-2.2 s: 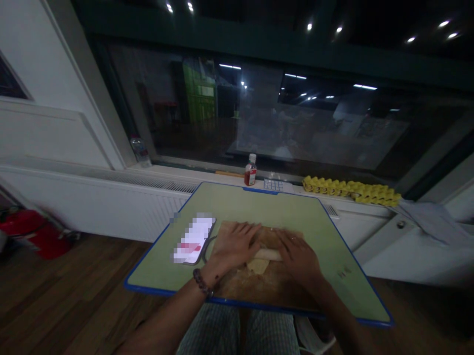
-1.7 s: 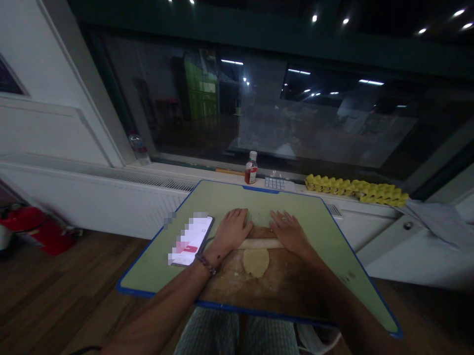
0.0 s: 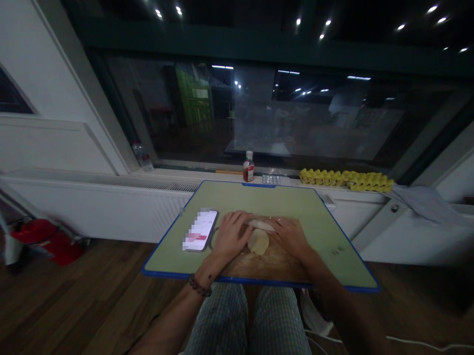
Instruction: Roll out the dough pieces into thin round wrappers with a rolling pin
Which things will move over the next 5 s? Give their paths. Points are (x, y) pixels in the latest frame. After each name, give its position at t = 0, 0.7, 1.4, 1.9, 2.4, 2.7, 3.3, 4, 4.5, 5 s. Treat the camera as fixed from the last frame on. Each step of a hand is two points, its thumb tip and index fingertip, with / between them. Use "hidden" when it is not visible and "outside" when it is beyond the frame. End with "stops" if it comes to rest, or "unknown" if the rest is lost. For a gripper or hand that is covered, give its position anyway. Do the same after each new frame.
light wooden rolling pin: (261, 226) (276, 213) (267, 218) (259, 242) (260, 236) (260, 233) (259, 234) (261, 235) stops
left hand: (250, 226)/(253, 218) (262, 237)/(258, 236) (245, 240)/(239, 229) (249, 224)/(247, 218) (251, 217)/(250, 208) (251, 216)/(249, 208) (252, 214)/(250, 206) (253, 220)/(252, 211) stops
right hand: (271, 231)/(266, 221) (287, 227)/(284, 221) (282, 231)/(279, 226) (273, 235)/(271, 229) (276, 229)/(269, 219) (274, 225)/(269, 214) (271, 222)/(266, 215) (271, 225)/(266, 214) stops

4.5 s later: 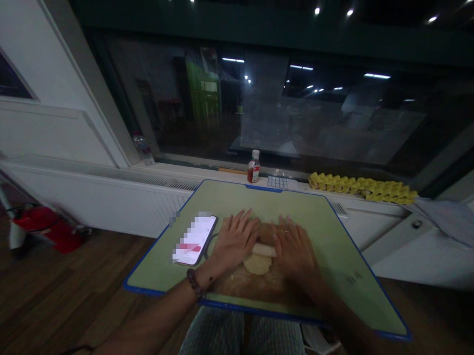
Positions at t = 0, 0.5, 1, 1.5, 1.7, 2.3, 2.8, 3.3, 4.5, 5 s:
light wooden rolling pin: (264, 250) (265, 250) (267, 251) (282, 228) (280, 229) (278, 229) (270, 235) (261, 254) (263, 255) (262, 244)
left hand: (255, 232)/(257, 219) (255, 230)/(258, 216) (258, 239)/(260, 222) (252, 259)/(247, 247) (255, 260)/(248, 249) (248, 242)/(247, 232) (242, 254)/(246, 249) (245, 236)/(247, 226) (251, 240)/(256, 224) (255, 229)/(253, 213)
right hand: (277, 238)/(272, 223) (278, 239)/(271, 224) (270, 259)/(267, 237) (294, 245)/(294, 240) (293, 246)/(294, 242) (290, 245)/(293, 241) (286, 250)/(286, 241) (276, 256)/(271, 245) (281, 246)/(273, 230) (276, 234)/(270, 221)

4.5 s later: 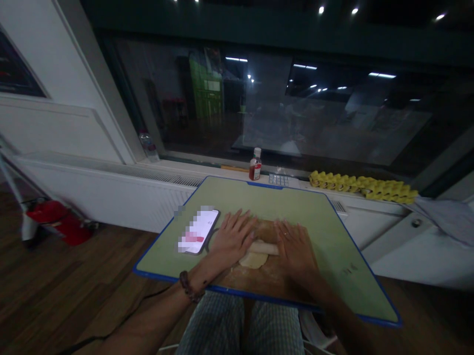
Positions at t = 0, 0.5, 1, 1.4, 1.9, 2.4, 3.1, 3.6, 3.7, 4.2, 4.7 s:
light wooden rolling pin: (263, 248) (262, 238) (266, 248) (288, 223) (280, 227) (279, 228) (278, 228) (265, 249) (266, 253) (264, 247) (266, 250)
left hand: (252, 232)/(256, 219) (256, 223)/(254, 208) (253, 243)/(256, 223) (242, 253)/(238, 236) (252, 262)/(247, 243) (255, 251)/(255, 249) (251, 246)/(250, 234) (243, 229)/(239, 214) (250, 228)/(247, 215) (255, 226)/(253, 221) (257, 231)/(256, 222)
right hand: (281, 239)/(273, 225) (275, 228)/(270, 216) (273, 256)/(271, 243) (297, 246)/(297, 237) (293, 247)/(293, 237) (292, 248)/(292, 238) (292, 248)/(291, 238) (277, 259)/(273, 246) (275, 260)/(270, 247) (282, 239)/(274, 230) (282, 241)/(273, 229)

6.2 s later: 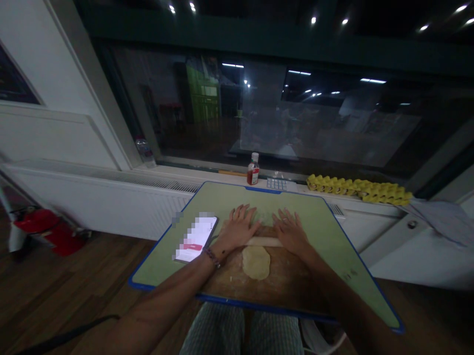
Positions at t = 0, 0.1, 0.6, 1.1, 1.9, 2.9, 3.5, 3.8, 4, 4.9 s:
light wooden rolling pin: (263, 242) (263, 240) (269, 258) (279, 237) (286, 234) (287, 233) (286, 233) (286, 233) (286, 232) (285, 237)
flat round dough wrapper: (256, 262) (256, 262) (256, 262) (256, 263) (259, 262) (267, 262) (268, 261) stops
left hand: (260, 224)/(256, 212) (258, 222)/(253, 212) (269, 264)/(270, 240) (246, 270)/(244, 243) (254, 274)/(257, 241) (271, 248)/(276, 243) (269, 248)/(274, 248) (269, 249)/(274, 248) (270, 248)/(273, 245) (267, 258)/(266, 241)
right hand: (277, 228)/(272, 218) (276, 224)/(272, 215) (276, 264)/(272, 244) (295, 257)/(295, 251) (298, 254)/(296, 244) stops

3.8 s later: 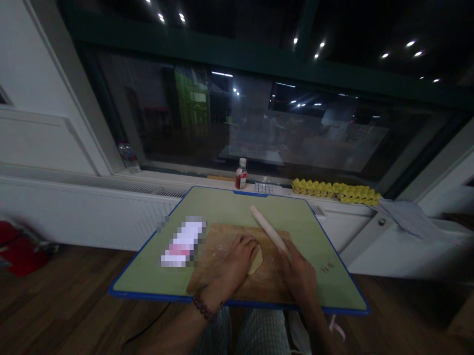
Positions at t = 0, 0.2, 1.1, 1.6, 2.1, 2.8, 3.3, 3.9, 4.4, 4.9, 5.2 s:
light wooden rolling pin: (271, 233) (271, 233) (270, 238) (257, 246) (258, 249) stops
left hand: (255, 250)/(260, 249) (256, 248)/(259, 245) (253, 258)/(253, 242) (250, 251)/(253, 249) (250, 249)/(252, 247) (252, 250)/(255, 249) (250, 250)/(254, 248) (251, 250)/(255, 250) (247, 246)/(247, 247) stops
right hand: (282, 251)/(282, 243) (283, 251)/(282, 243) (280, 253)/(281, 244) (271, 257)/(266, 249) (263, 251)/(258, 250) (264, 251)/(259, 251) (257, 252)/(258, 252) (260, 251)/(257, 257) (261, 249)/(255, 252) stops

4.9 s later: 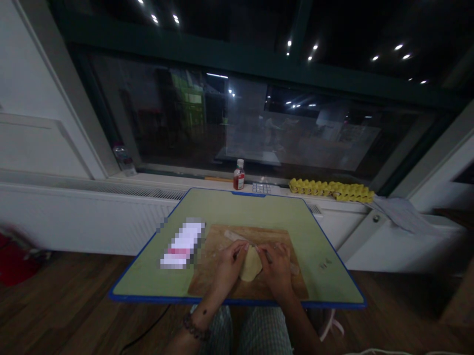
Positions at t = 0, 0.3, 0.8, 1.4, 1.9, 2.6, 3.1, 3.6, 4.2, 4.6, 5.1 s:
flat round dough wrapper: (250, 263) (251, 264) (252, 266) (253, 268) (256, 268) (252, 265) (252, 257) (251, 255) (243, 259) (244, 260) (243, 255)
left hand: (249, 246)/(251, 246) (248, 246)/(251, 248) (251, 247)/(256, 249) (252, 247)/(256, 254) (259, 248)/(258, 256) (249, 244)/(252, 249) (241, 238)/(249, 246) (241, 241)/(245, 247) (235, 251)/(239, 239) (245, 272)/(244, 244) (246, 266)/(238, 241)
right hand: (261, 247)/(256, 251) (262, 247)/(256, 252) (261, 248)/(255, 253) (261, 249)/(256, 254) (264, 247)/(261, 239) (261, 250)/(258, 243) (262, 248)/(260, 255) (266, 250)/(262, 248) (274, 252)/(277, 248) stops

